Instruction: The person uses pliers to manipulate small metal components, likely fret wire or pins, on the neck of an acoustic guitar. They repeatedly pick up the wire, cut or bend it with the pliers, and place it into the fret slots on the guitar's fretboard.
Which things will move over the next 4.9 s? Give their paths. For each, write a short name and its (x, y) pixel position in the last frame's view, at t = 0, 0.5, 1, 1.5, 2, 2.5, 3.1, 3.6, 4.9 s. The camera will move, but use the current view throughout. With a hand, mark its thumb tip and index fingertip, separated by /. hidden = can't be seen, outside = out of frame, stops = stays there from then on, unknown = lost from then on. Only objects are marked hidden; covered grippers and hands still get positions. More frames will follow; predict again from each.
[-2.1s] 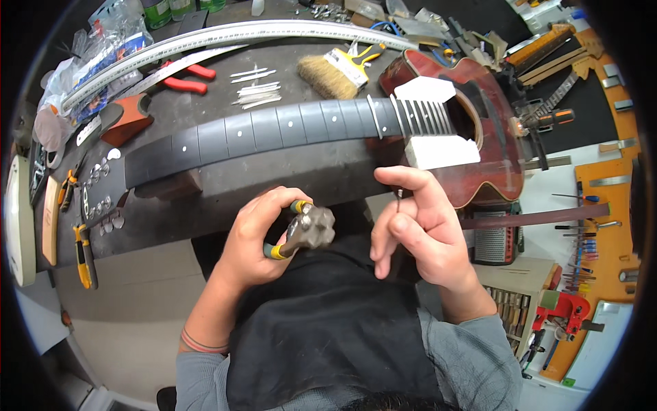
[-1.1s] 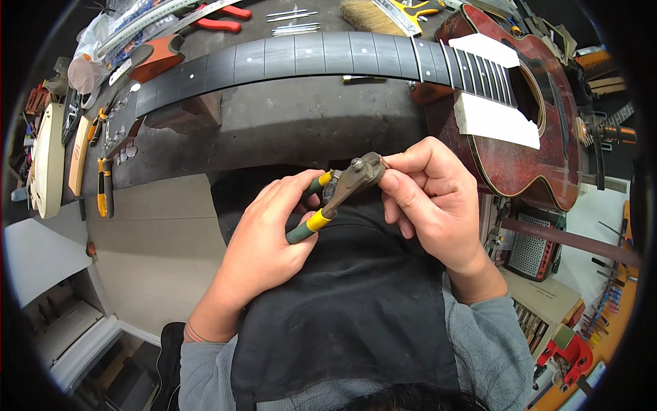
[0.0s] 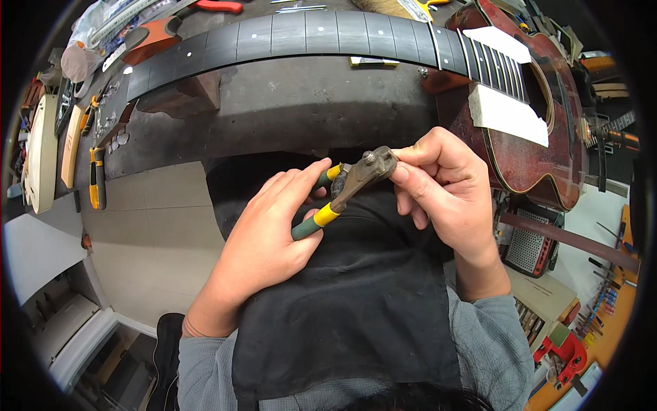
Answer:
green and yellow handled fret nippers: (332, 194) (329, 203) (321, 191) (324, 194) (323, 195) (325, 197) (328, 196) (318, 193) (305, 102)
short silver fret wire: (396, 157) (387, 159) (394, 149) (390, 152) (390, 147) (387, 154) (389, 155) (385, 151) (389, 181)
left hand: (310, 223)/(330, 164) (329, 215)/(326, 190) (326, 203)/(324, 167) (326, 210)/(327, 171) (320, 213)/(323, 170) (320, 216)/(323, 168) (323, 216)/(328, 167) (324, 213)/(315, 196) (386, 186)/(359, 133)
right hand: (393, 166)/(389, 164) (387, 165)/(387, 166) (391, 164)/(390, 157) (394, 162)/(380, 163) (390, 162)/(379, 155) (386, 166)/(384, 155) (388, 168)/(386, 162) (387, 172)/(383, 163) (382, 226)/(388, 129)

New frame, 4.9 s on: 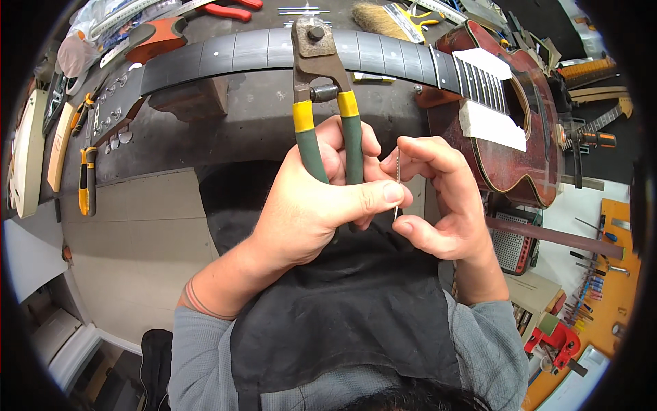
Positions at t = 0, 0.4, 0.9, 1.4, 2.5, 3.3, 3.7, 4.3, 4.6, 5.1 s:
green and yellow handled fret nippers: (325, 111) (321, 107) (372, 186) (372, 196) (370, 189) (370, 183) (374, 179) (286, 238) (252, 223) (229, 173)
short silver fret wire: (397, 183) (403, 176) (458, 74) (453, 72) (452, 75) (459, 78) (447, 69) stops
short silver fret wire: hidden hidden hidden hidden hidden hidden hidden hidden (309, 22) (324, 71)
left hand: (398, 186)/(371, 141) (397, 178)/(371, 140) (334, 172)/(353, 146) (315, 182)/(353, 156) (322, 174)/(356, 155) (324, 168)/(360, 147) (341, 169)/(350, 151) (294, 232)/(294, 196) (273, 218)/(270, 193) (269, 185)/(274, 160)
right hand: (389, 224)/(400, 138) (392, 218)/(401, 126) (463, 113)/(462, 51) (461, 114)/(460, 56) (460, 119)/(459, 60) (470, 121)/(464, 98) (487, 82)/(473, 61) (324, 39)/(324, 29) (317, 17)/(319, 13) (377, 203)/(369, 212)

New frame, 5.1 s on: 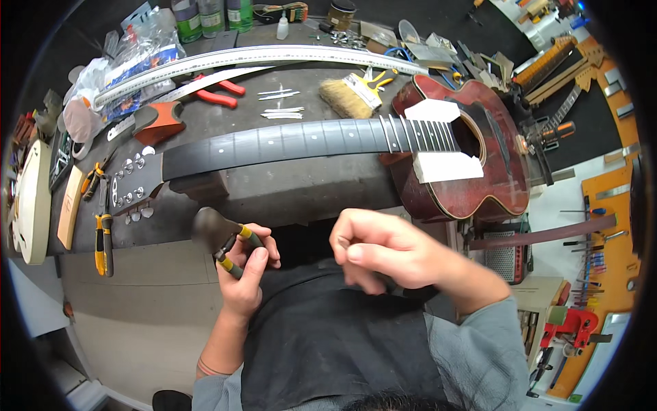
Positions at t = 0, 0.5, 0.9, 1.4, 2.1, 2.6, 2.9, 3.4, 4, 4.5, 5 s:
green and yellow handled fret nippers: (232, 245) (282, 250) (292, 254) (296, 254) (279, 259) (292, 256) (292, 256) (273, 254) (290, 253) (276, 243) (289, 192)
short silver fret wire: (294, 151) (322, 222) (321, 216) (324, 216) (322, 214) (322, 216) (321, 215) (323, 211) (322, 209) (324, 221) hidden
left hand: (265, 251)/(266, 230) (279, 260)/(275, 227) (286, 277)/(281, 232) (289, 274)/(286, 234) (291, 259)/(279, 244) (294, 270)/(282, 234) (297, 272)/(280, 234) (283, 254)/(277, 252) (296, 261)/(283, 235) (276, 261)/(261, 215) (300, 216)/(266, 169)
right hand: (346, 251)/(342, 259) (329, 222)/(322, 222) (326, 222)/(323, 216) (325, 224)/(325, 219) (324, 220)/(322, 216) (324, 224)/(322, 219) (323, 224)/(323, 220) (326, 219)/(323, 214) (328, 217)/(317, 213) (336, 224)/(323, 216) (326, 350)/(326, 347)

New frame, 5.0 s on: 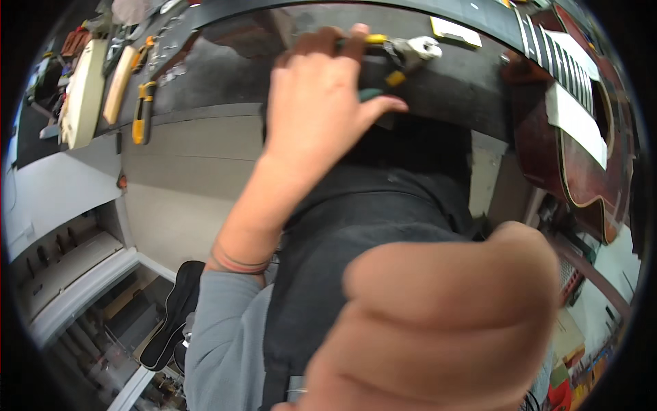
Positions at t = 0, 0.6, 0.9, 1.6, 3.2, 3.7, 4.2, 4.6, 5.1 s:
short silver fret wire: hidden hidden hidden (373, 85) (358, 153) (334, 171) (347, 168) (360, 165) (425, 172)
yellow and black end-cutting pliers: (145, 101) (145, 101) (145, 101) (145, 161) (272, 163) (290, 194) (311, 177) (170, 151) (145, 97)
left hand: (392, 105)/(360, 33) (420, 109)/(374, 27) (272, 103)/(247, 74) (156, 163)/(170, 151) (237, 176)/(249, 120) (274, 206)/(278, 173) (322, 184)/(307, 172) (191, 146)/(192, 143) (151, 103)/(129, 104)
right hand: (342, 303)/(340, 308) (426, 262)/(401, 237) (429, 125)/(422, 127) (396, 86)/(399, 79) (370, 162)/(377, 151) (356, 177)/(360, 169) (343, 165)/(342, 161) (375, 166)/(368, 159) (429, 166)/(430, 165)

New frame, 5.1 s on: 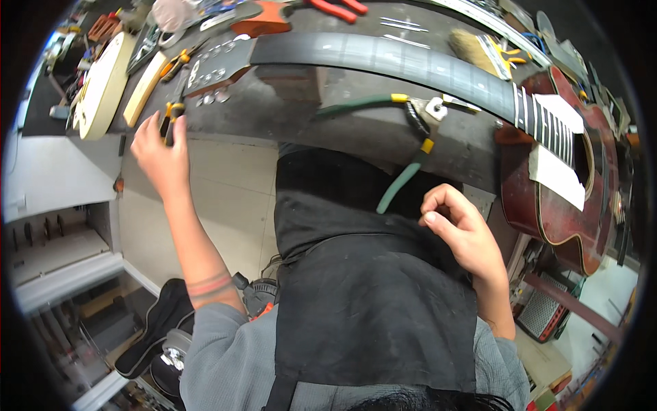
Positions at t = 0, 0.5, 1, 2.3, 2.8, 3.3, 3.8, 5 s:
green and yellow handled fret nippers: (411, 121) (399, 142) (333, 218) (367, 214) (366, 203) (369, 207) stops
short silver fret wire: (422, 218) (446, 196) (430, 183) (413, 177) (423, 174) (418, 176) stops
left hand: (178, 118)/(156, 113) (359, 182)/(392, 112) (342, 238)/(345, 204) (366, 228)/(368, 190) (364, 222)/(369, 171) (359, 229)/(372, 175) (367, 231)/(374, 185) (364, 225)/(372, 175)
right hand: (426, 213)/(427, 212) (452, 197)/(442, 195) (433, 189)/(424, 187) (416, 186)/(415, 173) (423, 182)/(421, 172) (418, 184)/(418, 176) stops

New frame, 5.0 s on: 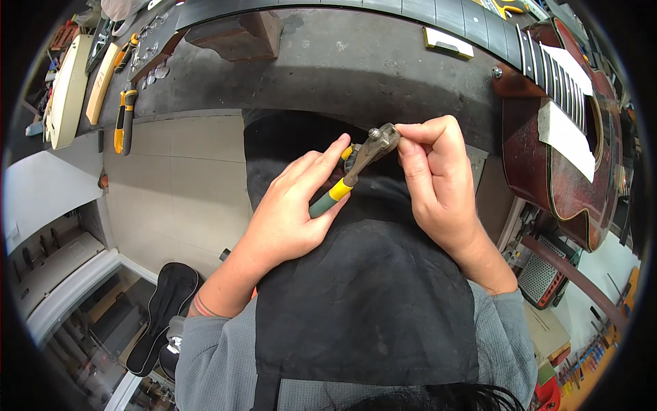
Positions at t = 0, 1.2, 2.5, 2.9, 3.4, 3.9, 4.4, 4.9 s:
green and yellow handled fret nippers: (345, 173) (347, 171) (322, 112) (372, 159) (425, 158) (422, 157) (421, 160) (418, 148)
short silver fret wire: (398, 133) (400, 130) (402, 182) (525, 152) (528, 66) stops
left hand: (341, 194)/(345, 135) (344, 196)/(347, 133) (396, 180)/(379, 116) (411, 176)/(422, 143) (392, 131)/(433, 121) (392, 125)/(430, 118) (398, 123)/(431, 114) (396, 117)/(429, 109)
right hand: (400, 142)/(399, 132) (401, 141)/(400, 128) (391, 223)/(406, 142) (486, 194)/(529, 100) (536, 106)/(532, 34) (529, 99)/(529, 34) (528, 101)/(527, 36) (530, 103)/(529, 40)

